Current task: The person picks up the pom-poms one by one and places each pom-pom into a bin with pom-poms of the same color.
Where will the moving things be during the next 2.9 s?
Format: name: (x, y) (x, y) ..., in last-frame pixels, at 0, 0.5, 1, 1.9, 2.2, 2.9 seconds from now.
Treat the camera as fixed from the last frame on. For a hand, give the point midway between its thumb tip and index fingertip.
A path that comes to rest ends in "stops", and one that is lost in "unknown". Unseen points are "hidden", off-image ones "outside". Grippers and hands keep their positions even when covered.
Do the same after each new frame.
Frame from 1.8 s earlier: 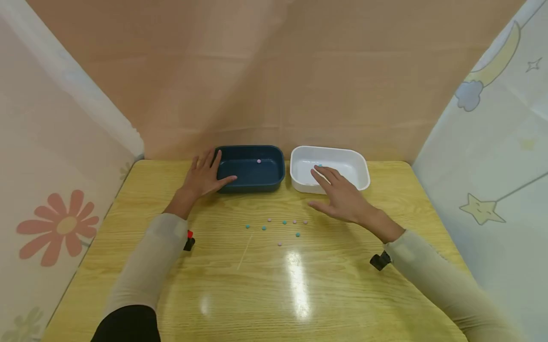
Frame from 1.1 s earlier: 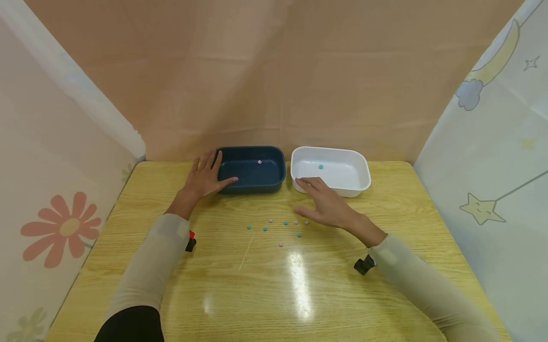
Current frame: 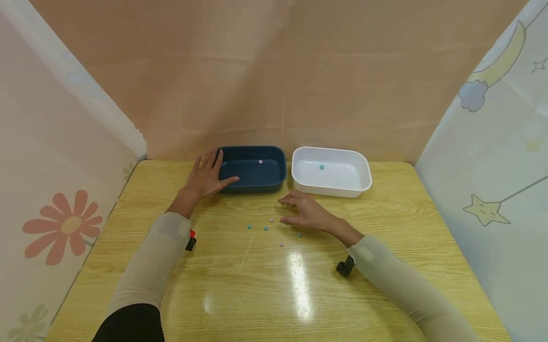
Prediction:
right hand: (283, 213) (277, 219) (274, 223) (273, 225) (274, 225) (276, 217)

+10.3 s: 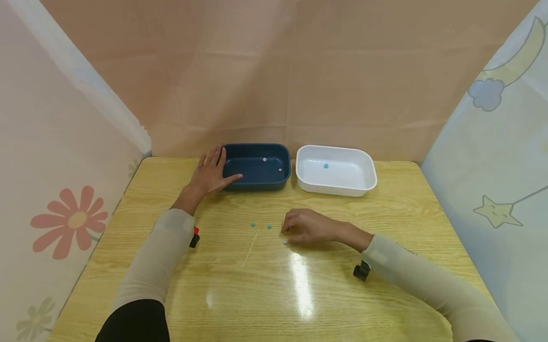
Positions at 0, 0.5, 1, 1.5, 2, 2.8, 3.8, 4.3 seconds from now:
pink pom-pom: (285, 243) (285, 243) (285, 243) (285, 243) (284, 237) (283, 216) (279, 187) (278, 175)
right hand: (288, 242) (288, 246) (287, 247) (288, 246) (287, 241) (286, 219) (283, 190) (281, 178)

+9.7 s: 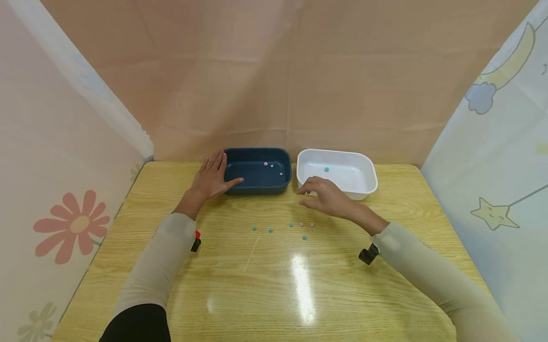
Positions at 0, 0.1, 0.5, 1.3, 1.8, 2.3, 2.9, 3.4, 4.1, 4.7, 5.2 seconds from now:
pink pom-pom: (301, 224) (301, 224) (301, 224) (301, 224) (301, 224) (301, 224) (301, 224) (300, 222) (297, 216) (294, 207) (292, 199)
right hand: (303, 200) (304, 202) (306, 210) (307, 222) (306, 226) (305, 227) (304, 227) (303, 225) (301, 219) (298, 210) (296, 202)

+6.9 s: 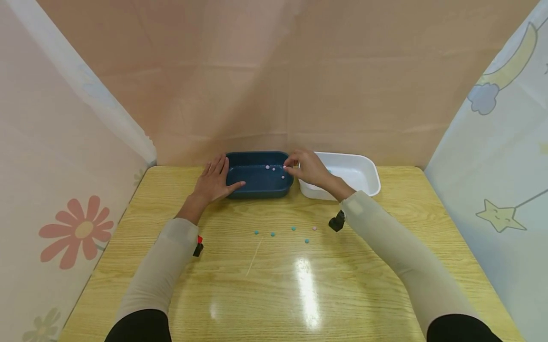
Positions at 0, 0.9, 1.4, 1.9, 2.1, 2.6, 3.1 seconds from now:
right hand: (288, 168) (288, 165) (288, 165) (293, 165) (296, 166) (302, 169) (305, 174)

